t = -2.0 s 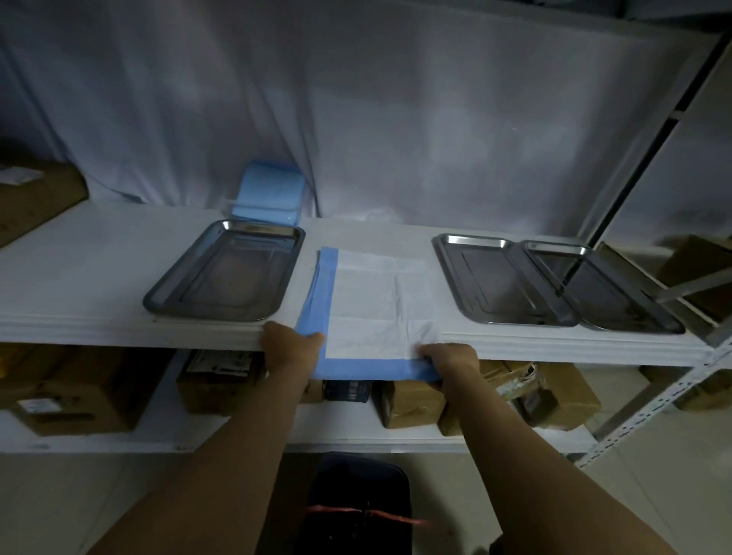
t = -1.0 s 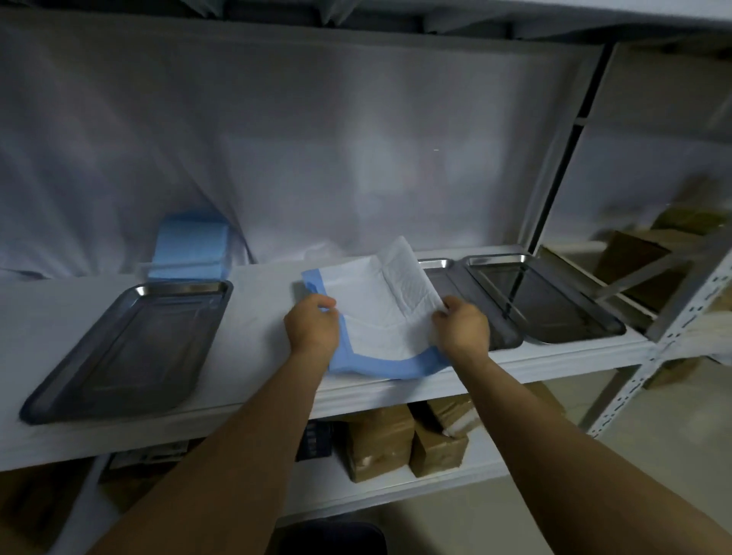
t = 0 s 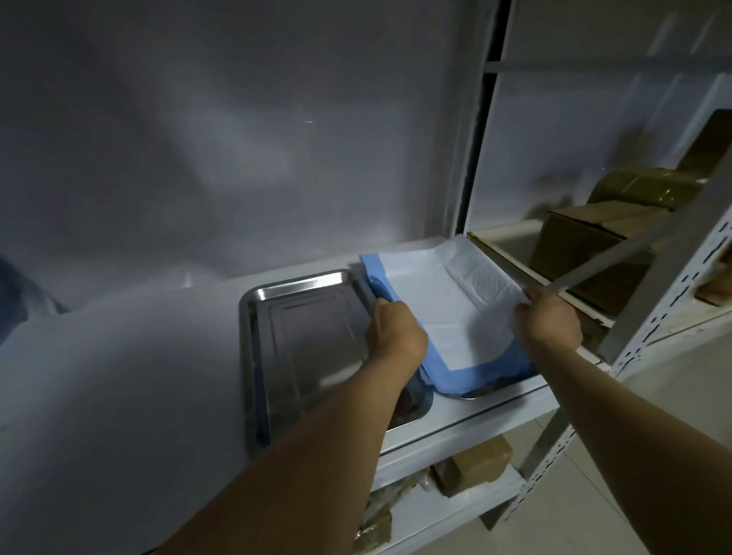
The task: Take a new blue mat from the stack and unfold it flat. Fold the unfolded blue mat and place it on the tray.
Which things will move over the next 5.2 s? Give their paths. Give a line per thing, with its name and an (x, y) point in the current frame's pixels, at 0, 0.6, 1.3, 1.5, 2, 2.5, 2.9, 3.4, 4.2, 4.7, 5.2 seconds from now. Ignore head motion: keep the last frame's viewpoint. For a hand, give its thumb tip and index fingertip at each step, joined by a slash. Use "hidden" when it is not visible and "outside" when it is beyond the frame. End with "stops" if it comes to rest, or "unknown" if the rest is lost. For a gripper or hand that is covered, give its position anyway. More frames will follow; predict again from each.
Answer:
blue and white absorbent mat: (451, 311) (455, 318) (485, 326) (486, 338) (478, 333) (468, 329) (459, 315) (448, 312) (481, 280) stops
left hand: (409, 321)/(394, 303) (411, 298)/(393, 286) (414, 303)/(399, 287) (424, 304)/(389, 280) (422, 304)/(388, 278) (429, 315)/(403, 291) (437, 338)/(423, 315) (454, 346)/(427, 317) (428, 358)/(403, 321) (131, 378)/(119, 355) outside
right hand: (525, 299)/(524, 299) (503, 294)/(519, 271) (393, 271)/(384, 276) (412, 276)/(412, 272) (418, 297)/(406, 286) (447, 302)/(442, 286) (445, 332)/(434, 308) (492, 339)/(488, 318) (437, 354)/(446, 318) (158, 357)/(164, 330) outside

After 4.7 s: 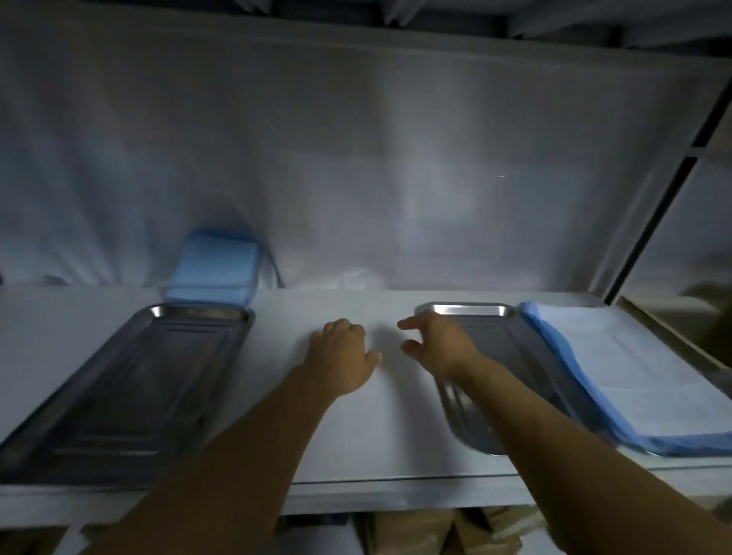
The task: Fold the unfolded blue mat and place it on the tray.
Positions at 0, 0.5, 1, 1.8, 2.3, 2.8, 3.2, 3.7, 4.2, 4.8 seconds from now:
blue and white absorbent mat: (214, 271) (214, 271) (220, 265) (212, 247) (221, 237) (278, 260) (296, 305) (296, 381) (266, 449) (293, 450)
left hand: (378, 350)/(360, 331) (190, 280)/(183, 285) (188, 266)/(189, 268) (189, 235)/(195, 227) (187, 230)/(198, 222) (207, 263)/(235, 272) (246, 276)/(221, 271) (308, 320)/(289, 295) (252, 337)/(205, 341) (173, 341)/(187, 340)
right hand: (403, 340)/(398, 321) (263, 291)/(271, 279) (244, 262)/(257, 243) (248, 242)/(256, 245) (254, 262)/(281, 250) (328, 261)/(324, 247) (375, 261)/(357, 224) (365, 260)/(391, 260) (324, 279)/(316, 285) (419, 301)/(429, 285)

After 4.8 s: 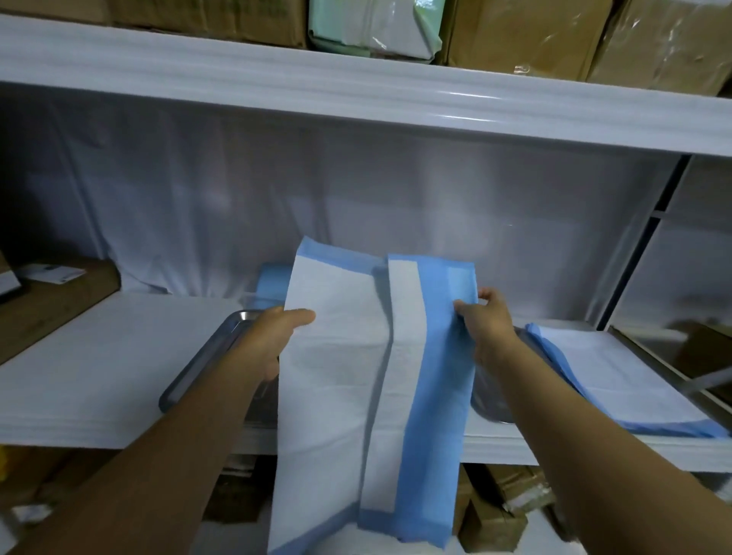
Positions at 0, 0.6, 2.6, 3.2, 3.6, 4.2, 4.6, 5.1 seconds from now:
blue and white absorbent mat: (375, 395) (346, 404) (389, 359) (389, 370) (391, 375) (394, 381) (374, 378) (356, 390)
left hand: (314, 316)/(319, 318) (359, 328)/(370, 326) (322, 355)/(313, 333) (344, 410)/(325, 397) (288, 364)/(288, 370) (394, 390)/(390, 368) (436, 400)/(437, 407) (367, 370)/(373, 381)
right hand: (457, 303)/(463, 294) (366, 322)/(444, 280) (480, 359)/(470, 349) (481, 380)/(484, 379) (487, 387)/(489, 377) (525, 370)/(532, 341) (487, 339)/(478, 341) (383, 376)/(379, 387)

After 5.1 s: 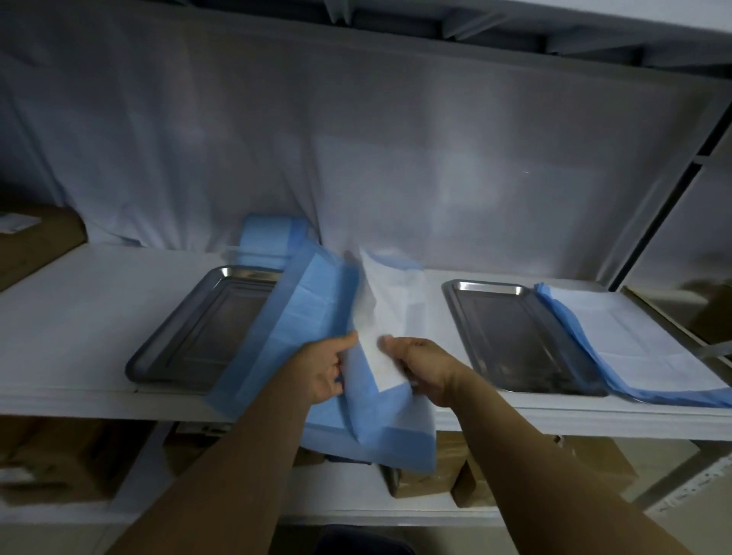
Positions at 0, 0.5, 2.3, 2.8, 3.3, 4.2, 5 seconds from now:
blue and white absorbent mat: (349, 357) (370, 359) (392, 374) (391, 372) (381, 339) (386, 341) (389, 343)
left hand: (361, 335)/(368, 346) (335, 371)/(315, 366) (334, 339)/(322, 351) unknown
right hand: (379, 342)/(375, 355) (453, 357)/(457, 348) (395, 386)/(417, 358) (394, 385)/(411, 359) (390, 349)/(402, 323) (402, 402)/(391, 354) (401, 413)/(393, 378)

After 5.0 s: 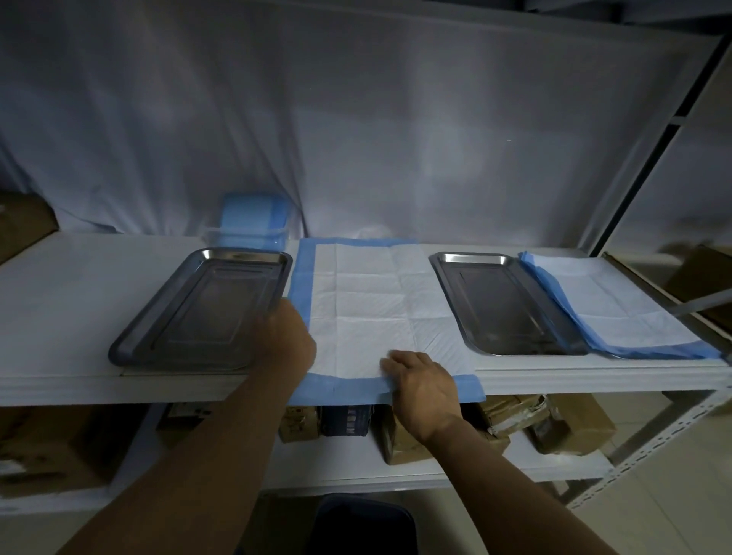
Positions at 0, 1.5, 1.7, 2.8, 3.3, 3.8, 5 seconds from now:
blue and white absorbent mat: (375, 315) (367, 322) (363, 329) (358, 322) (362, 317) (377, 330) (364, 326)
left hand: (300, 331)/(284, 310) (336, 308)/(324, 290) (338, 314)/(326, 290) (381, 388)/(364, 341) (342, 356)/(349, 349) (358, 323)/(353, 321) (328, 282)/(326, 281)
right hand: (390, 381)/(380, 349) (334, 304)/(329, 291) (366, 289)/(378, 273) (402, 353)/(408, 331) (473, 359)/(458, 330) (440, 343)/(455, 340) (437, 298)/(438, 285)

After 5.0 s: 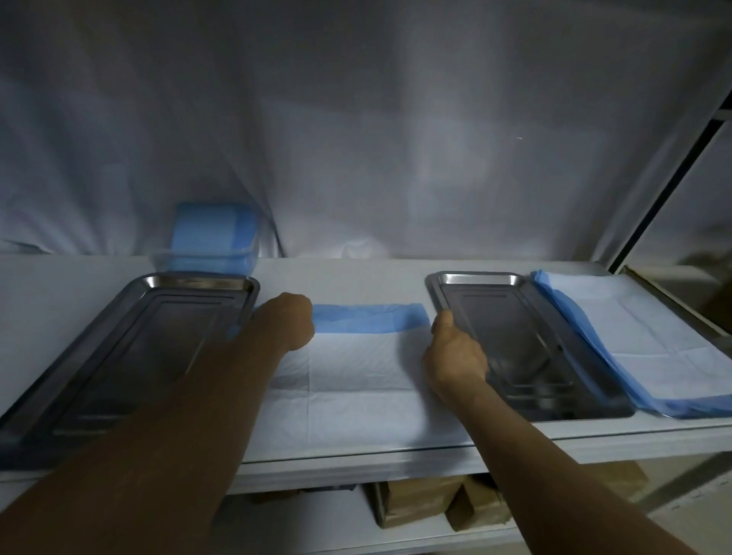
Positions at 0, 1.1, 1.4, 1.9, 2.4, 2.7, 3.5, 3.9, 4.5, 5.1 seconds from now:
blue and white absorbent mat: (349, 375) (348, 373) (332, 370) (337, 371) (336, 379) (335, 392) (391, 364) (402, 427) (518, 358) (531, 338)
left hand: (303, 317)/(301, 314) (302, 306)/(297, 301) (375, 354)/(363, 341) (376, 392)/(361, 340) (333, 403)/(318, 363) (335, 483)/(328, 389) (304, 329)/(322, 308) (318, 420)/(324, 406) (450, 362)/(453, 357) (466, 332)/(465, 333)
right hand: (440, 340)/(441, 321) (433, 332)/(432, 318) (431, 333)/(431, 318) (345, 371)/(345, 346) (363, 469)/(387, 374) (430, 455)/(393, 393) (447, 375)/(436, 374) (440, 415)/(469, 415) (580, 349)/(587, 349) (584, 324)/(589, 313)

